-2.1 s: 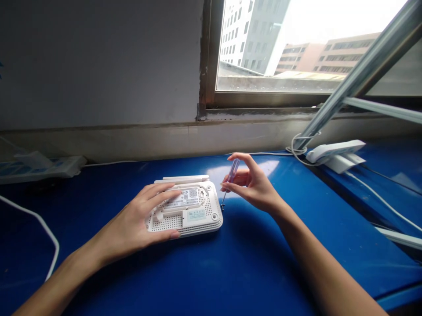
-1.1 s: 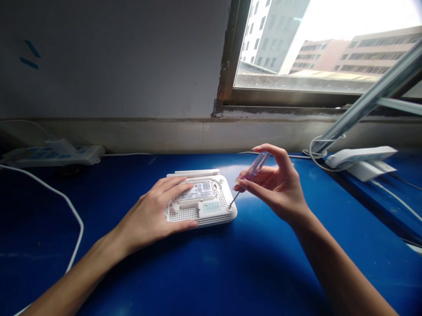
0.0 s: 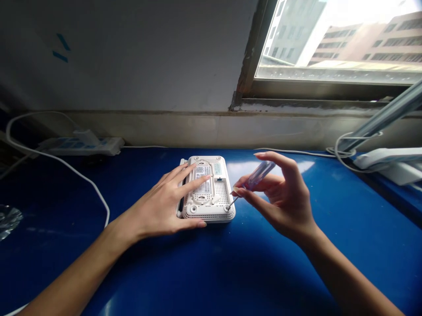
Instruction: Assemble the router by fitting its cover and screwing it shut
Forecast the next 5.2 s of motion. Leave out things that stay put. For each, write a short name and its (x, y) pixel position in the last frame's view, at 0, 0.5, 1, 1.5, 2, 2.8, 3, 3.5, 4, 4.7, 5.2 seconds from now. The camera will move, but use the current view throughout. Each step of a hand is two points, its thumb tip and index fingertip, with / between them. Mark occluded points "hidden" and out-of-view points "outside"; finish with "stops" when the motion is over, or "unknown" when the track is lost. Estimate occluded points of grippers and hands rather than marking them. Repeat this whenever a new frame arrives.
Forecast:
small screwdriver with clear purple handle: (252, 181) (252, 181) (245, 184) (242, 187) (254, 182) (235, 189) (236, 190) (235, 192) (240, 197) stops
left hand: (202, 225)/(207, 177) (202, 225)/(207, 179) (203, 225)/(207, 179) (209, 229)/(226, 202) (209, 230)/(225, 205) (194, 223)/(203, 182) stops
right hand: (240, 194)/(256, 157) (237, 194)/(255, 159) (233, 200)/(244, 164) (232, 199)/(242, 165) (238, 194)/(260, 156) (230, 205)/(229, 176) (236, 195)/(233, 176) (234, 191)/(227, 179) (236, 193)/(231, 183) (243, 191)/(226, 173) (237, 194)/(228, 181)

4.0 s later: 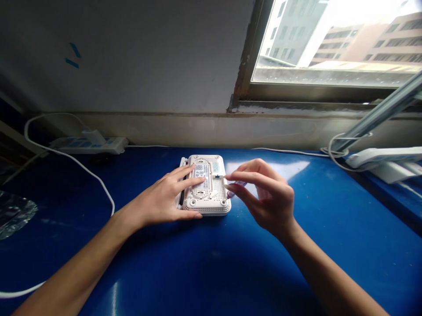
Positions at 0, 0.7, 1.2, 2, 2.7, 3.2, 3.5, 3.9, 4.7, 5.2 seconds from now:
right hand: (230, 186)/(225, 177) (236, 185)/(221, 168) (231, 187)/(222, 175) (232, 188)/(218, 169) (225, 191)/(220, 181) (227, 190)/(223, 178) (232, 188)/(222, 171) (232, 187)/(220, 170) (230, 189)/(218, 173) (227, 191)/(216, 174)

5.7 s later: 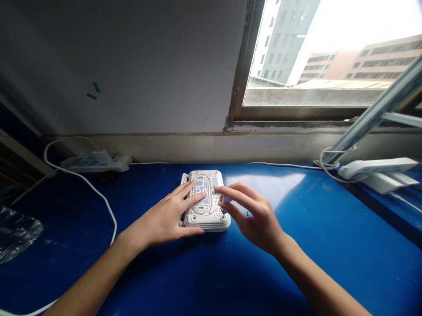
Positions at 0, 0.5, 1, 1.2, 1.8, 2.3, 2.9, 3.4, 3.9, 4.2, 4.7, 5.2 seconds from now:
white router: (205, 200) (205, 200) (205, 200) (205, 200) (205, 200) (205, 200) (206, 202) (207, 205) (210, 210) stops
small screwdriver with clear purple handle: (226, 200) (229, 202) (226, 203) (226, 203) (223, 206) (223, 206) (253, 182) (260, 179) (261, 179) (260, 188) (265, 183) (256, 186)
small dark screw: (248, 214) (248, 214) (248, 214) (248, 214) (248, 214) (248, 214) (248, 214) (248, 214) (248, 214) (248, 214) (248, 207) (238, 213)
right hand: (224, 204)/(215, 190) (222, 208)/(217, 192) (225, 208)/(219, 194) (223, 208)/(219, 192) (223, 212)/(214, 194) (220, 214)/(212, 199) (245, 185)/(256, 165) (251, 183)/(258, 164) (252, 183)/(259, 166) (252, 192)/(257, 173) (256, 186)/(266, 167) (247, 189)/(258, 170)

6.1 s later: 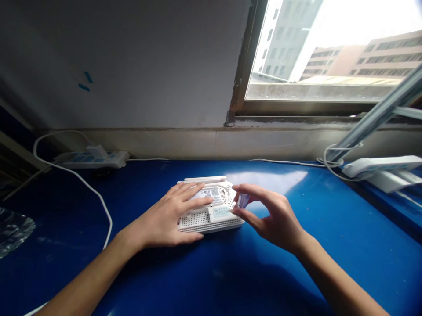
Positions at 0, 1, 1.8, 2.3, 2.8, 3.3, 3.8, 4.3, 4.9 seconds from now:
right hand: (235, 210)/(233, 188) (241, 200)/(236, 185) (243, 198)/(238, 184) (241, 198)/(237, 188) (242, 198)/(240, 188) (240, 197)/(236, 185) (244, 198)/(239, 186) (246, 195)/(241, 184) (245, 197)/(235, 181)

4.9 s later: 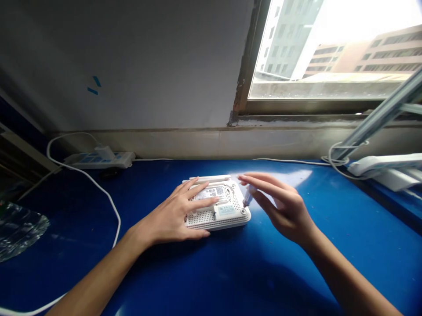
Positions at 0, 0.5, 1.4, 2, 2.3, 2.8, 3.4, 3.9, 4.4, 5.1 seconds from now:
small screwdriver with clear purple handle: (249, 197) (248, 198) (247, 199) (249, 201) (250, 201) (251, 200) (248, 207) (248, 208) hidden hidden
left hand: (206, 237)/(219, 199) (206, 234)/(218, 200) (207, 234)/(219, 200) (207, 234)/(219, 200) (207, 235)/(219, 200) (206, 233)/(219, 201) (205, 231)/(219, 201) (204, 231)/(219, 201) (203, 231)/(211, 191) (205, 231)/(212, 191)
right hand: (251, 195)/(241, 180) (253, 195)/(239, 180) (252, 198)/(238, 182) (251, 200)/(241, 189) (246, 204)/(240, 194) (251, 202)/(245, 187) (251, 209)/(253, 211) (250, 206)/(252, 209) (246, 203)/(256, 209) (254, 204)/(255, 214)

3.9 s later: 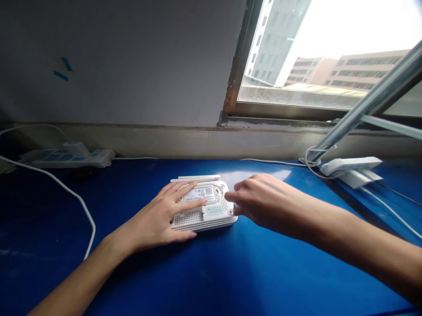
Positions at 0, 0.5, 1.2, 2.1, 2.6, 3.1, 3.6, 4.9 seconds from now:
white router: (201, 204) (201, 204) (201, 204) (201, 204) (210, 200) (185, 187) (193, 183) (207, 205)
small screwdriver with clear purple handle: (235, 208) hidden hidden (249, 186) (243, 188) hidden hidden hidden
left hand: (191, 234)/(206, 202) (190, 234)/(198, 191) (191, 233)/(199, 192) (191, 233)/(207, 190) (215, 226)/(225, 174) (174, 179)/(195, 160) (135, 160)/(182, 158) (194, 175)/(191, 175)
right hand: (237, 206)/(239, 209) (233, 203)/(242, 209) (241, 204)/(242, 213) (247, 185)/(243, 186) (241, 190)/(240, 188) (237, 175)/(227, 174) (220, 167)/(214, 167) (219, 171)/(216, 176)

